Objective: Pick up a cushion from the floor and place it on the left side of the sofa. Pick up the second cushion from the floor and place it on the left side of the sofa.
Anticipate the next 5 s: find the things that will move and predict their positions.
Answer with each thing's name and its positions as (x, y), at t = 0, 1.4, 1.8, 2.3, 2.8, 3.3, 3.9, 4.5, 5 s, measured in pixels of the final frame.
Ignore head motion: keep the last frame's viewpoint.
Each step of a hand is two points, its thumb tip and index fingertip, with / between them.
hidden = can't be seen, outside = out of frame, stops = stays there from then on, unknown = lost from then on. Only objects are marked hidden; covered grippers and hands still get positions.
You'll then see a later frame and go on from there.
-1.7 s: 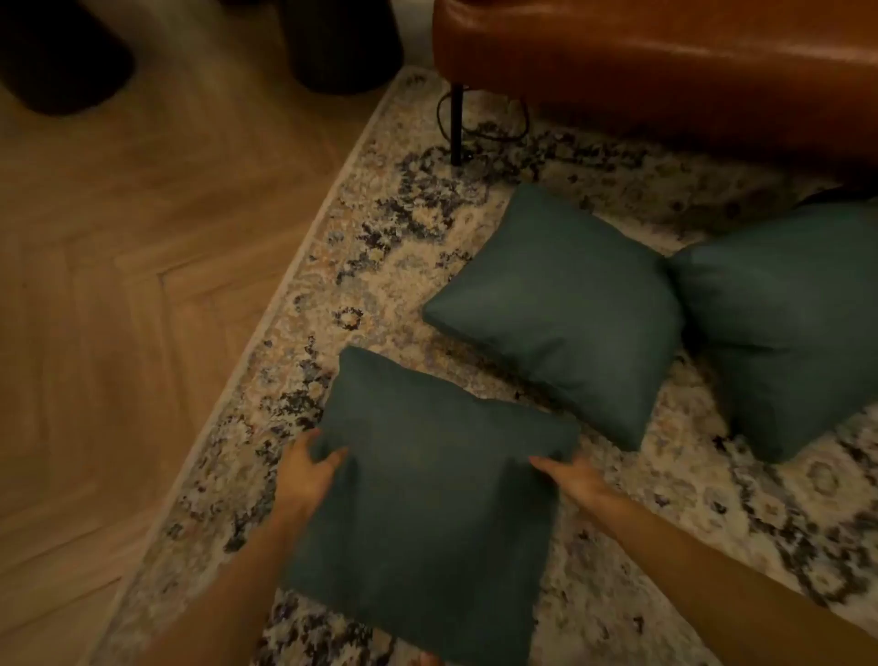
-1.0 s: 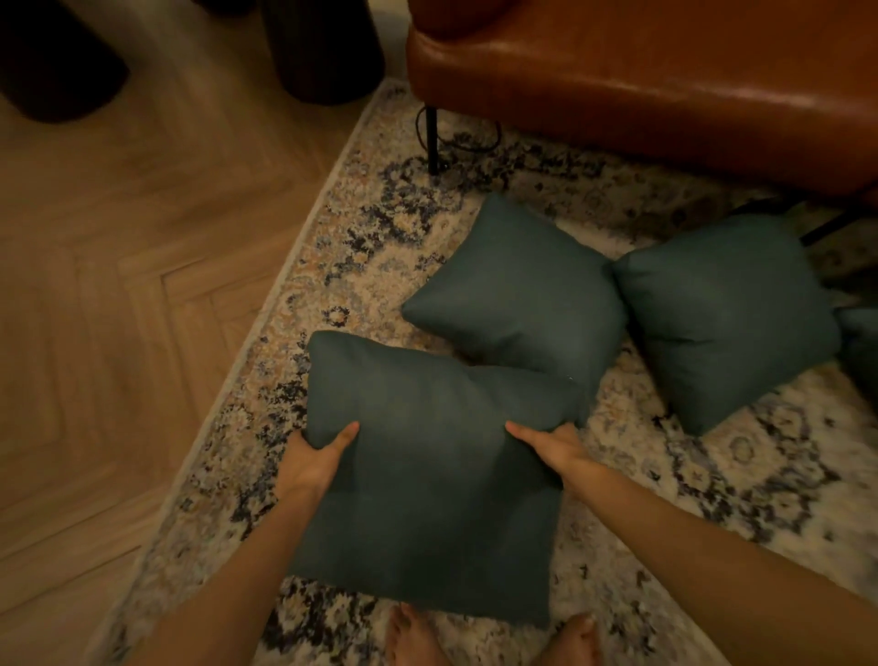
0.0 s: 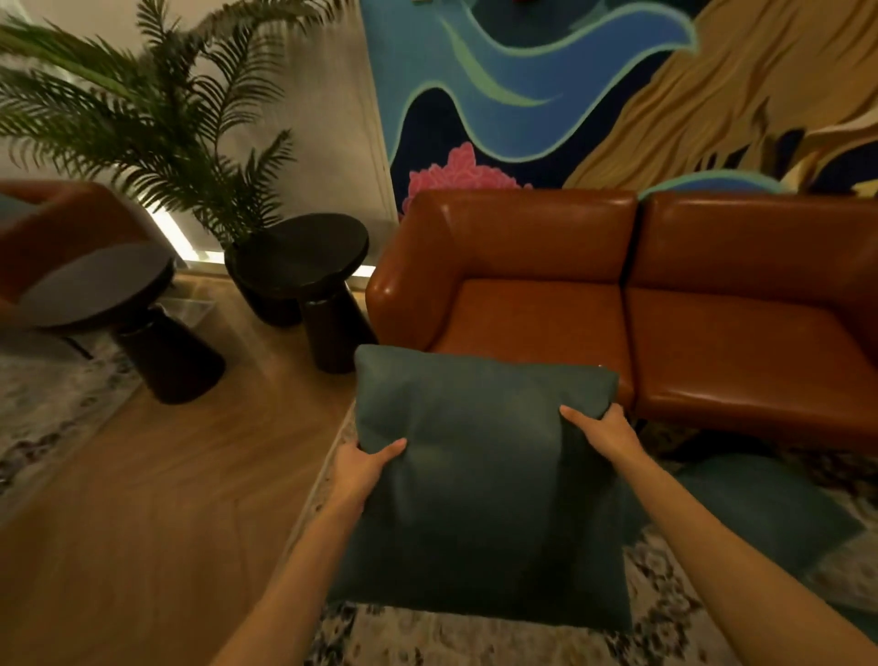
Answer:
teal square cushion: (483, 483) (436, 327) (472, 313) (490, 282) (505, 255) (472, 263) (464, 264) stops
left hand: (409, 443)/(387, 440) (363, 288)/(360, 290) (391, 265)/(388, 281) unknown
right hand: (561, 403)/(602, 407) (500, 245)/(516, 255) unknown

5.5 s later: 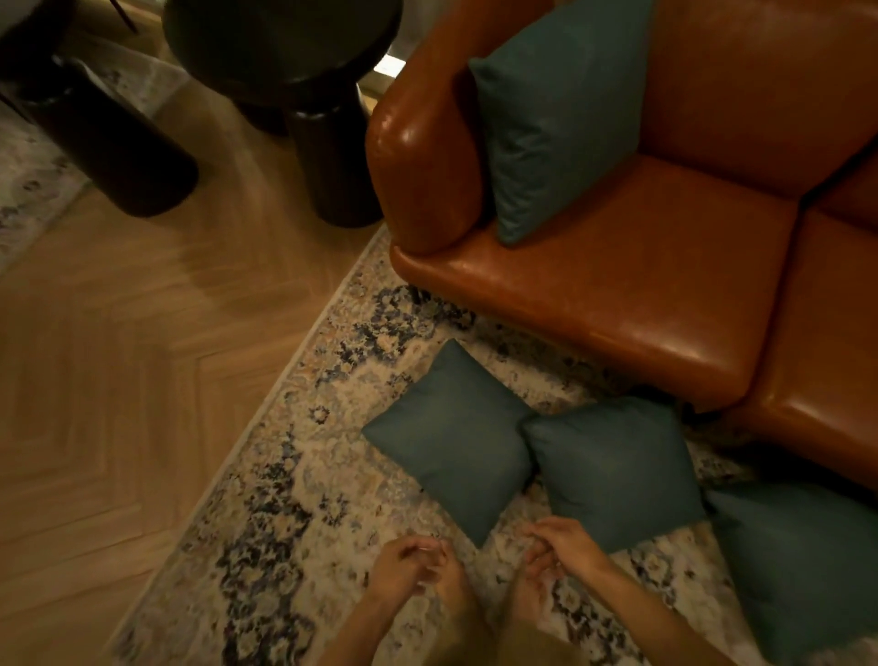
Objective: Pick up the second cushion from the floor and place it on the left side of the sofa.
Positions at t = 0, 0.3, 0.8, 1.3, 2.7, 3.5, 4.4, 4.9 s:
teal square cushion: (456, 437) (456, 437) (455, 436) (454, 427) (583, 363) (658, 280) (619, 233) (645, 205)
left hand: (433, 562)/(442, 556) (436, 534)/(442, 526) (458, 495)/(445, 498) (466, 468)/(461, 472) (599, 279)/(591, 248) (764, 246)/(791, 138) (702, 107)/(696, 65) (715, 63)/(729, 28)
right hand: (530, 537)/(528, 544) (512, 526)/(512, 533) (505, 505)/(501, 516) (524, 495)/(515, 506) (709, 335)/(735, 305) outside (767, 102)/(756, 106) (793, 121)/(780, 119)

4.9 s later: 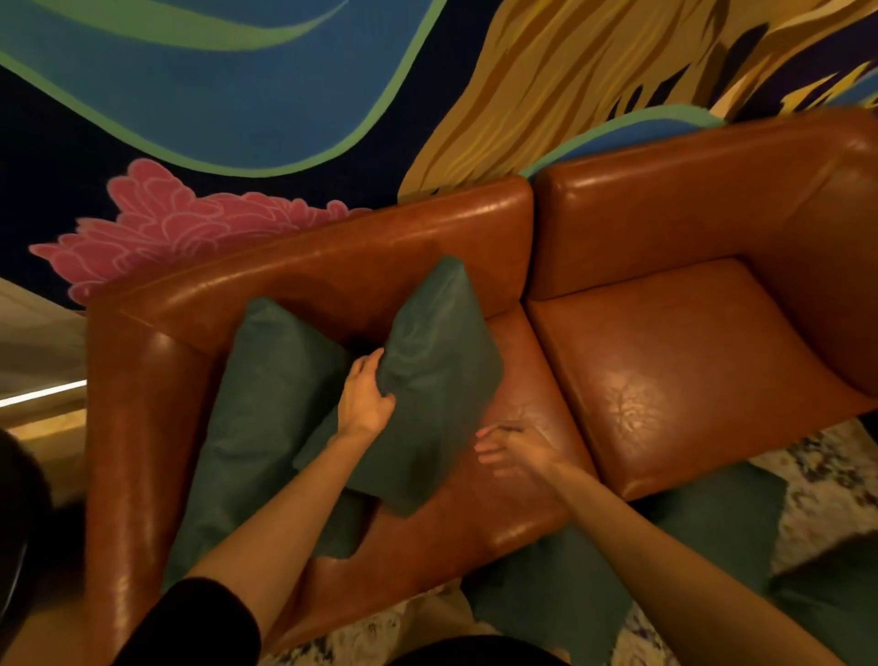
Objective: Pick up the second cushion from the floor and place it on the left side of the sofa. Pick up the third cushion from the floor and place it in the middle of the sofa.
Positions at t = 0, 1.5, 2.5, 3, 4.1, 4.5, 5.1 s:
teal square cushion: (423, 387) (395, 405) stops
teal square cushion: (549, 597) (549, 597) (549, 597) (549, 597) (610, 649) outside outside
left hand: (394, 397)/(380, 352) outside outside outside outside outside outside
right hand: (489, 435)/(478, 435) outside outside outside outside outside outside

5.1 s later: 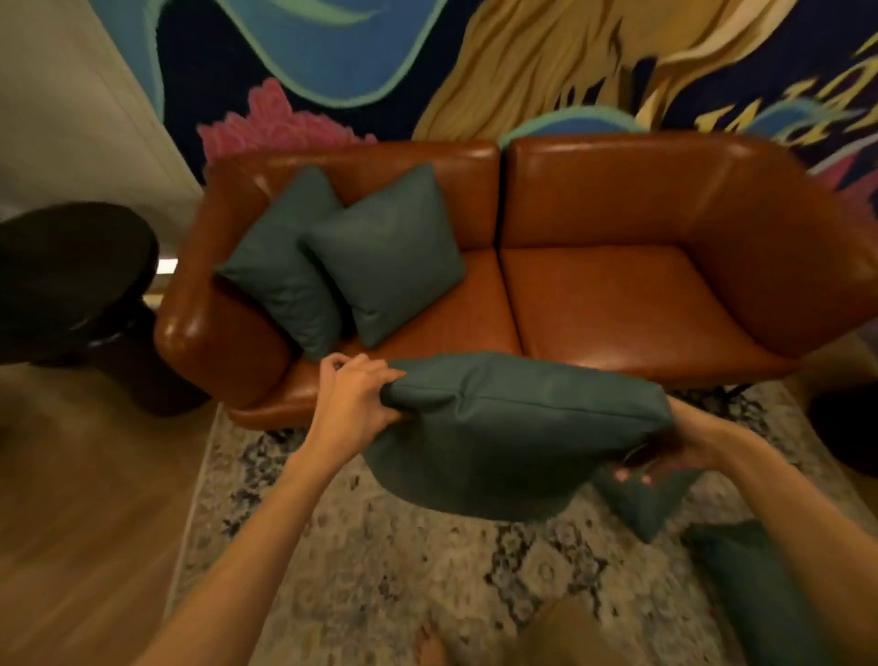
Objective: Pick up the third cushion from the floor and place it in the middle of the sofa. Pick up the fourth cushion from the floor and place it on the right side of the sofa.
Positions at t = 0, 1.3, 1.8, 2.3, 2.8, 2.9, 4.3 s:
teal square cushion: (514, 433) (545, 289) (527, 262) (517, 240) (493, 235) stops
left hand: (415, 414)/(405, 384) (481, 245)/(465, 259) (464, 191)/(446, 202) (467, 163)/(451, 181) (459, 187)/(441, 186) (475, 184)/(468, 183) (551, 276)/(563, 265)
right hand: (627, 400)/(612, 436) (614, 198)/(615, 198) (587, 187)/(590, 199) (571, 163)/(574, 175) (568, 166)/(564, 172) (571, 173)/(568, 178) (655, 278)/(648, 276)

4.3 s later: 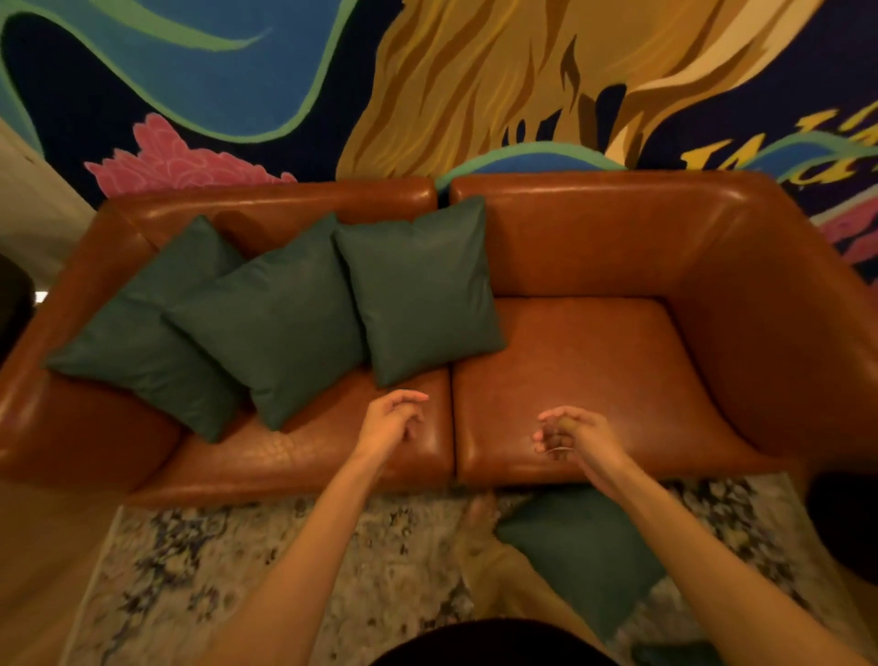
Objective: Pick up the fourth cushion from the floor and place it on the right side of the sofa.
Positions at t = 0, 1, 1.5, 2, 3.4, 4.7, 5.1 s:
teal square cushion: (590, 549) (590, 549) (590, 549) (589, 547) (493, 563) (632, 361) (699, 345)
left hand: (411, 415)/(426, 403) (595, 659)/(602, 655) (592, 653)/(601, 654) (613, 617)/(600, 622) (363, 603)/(350, 601) (674, 310)/(644, 289) (836, 288)/(792, 209)
right hand: (550, 426)/(540, 424) outside (667, 619)/(659, 617) (664, 624)/(657, 624) (609, 562)/(598, 571) (784, 358)/(756, 364) outside/(839, 342)

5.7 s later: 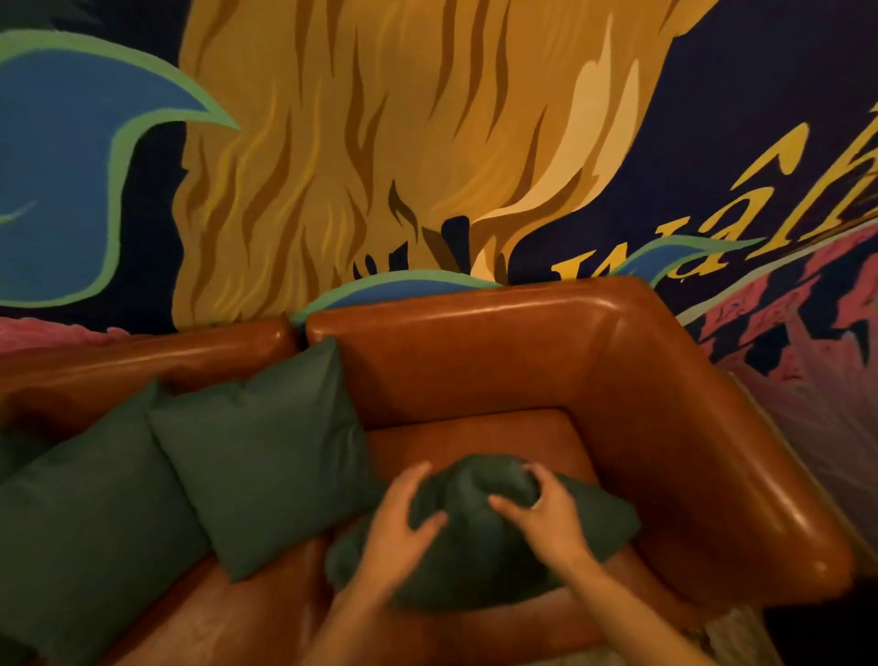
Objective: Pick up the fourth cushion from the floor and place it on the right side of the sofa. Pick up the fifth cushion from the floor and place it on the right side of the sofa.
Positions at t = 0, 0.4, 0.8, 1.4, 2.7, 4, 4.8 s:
teal square cushion: (480, 536) (460, 510) (471, 466) (486, 422) (410, 436) (408, 452) (408, 452)
left hand: (454, 516)/(426, 472) (449, 467)/(420, 418) (452, 384)/(442, 372) (405, 353)/(398, 343) (329, 439)/(317, 423) outside outside
right hand: (483, 505)/(506, 479) (454, 463)/(450, 437) (554, 406)/(555, 402) (595, 356)/(612, 367) (463, 390)/(470, 383) outside outside

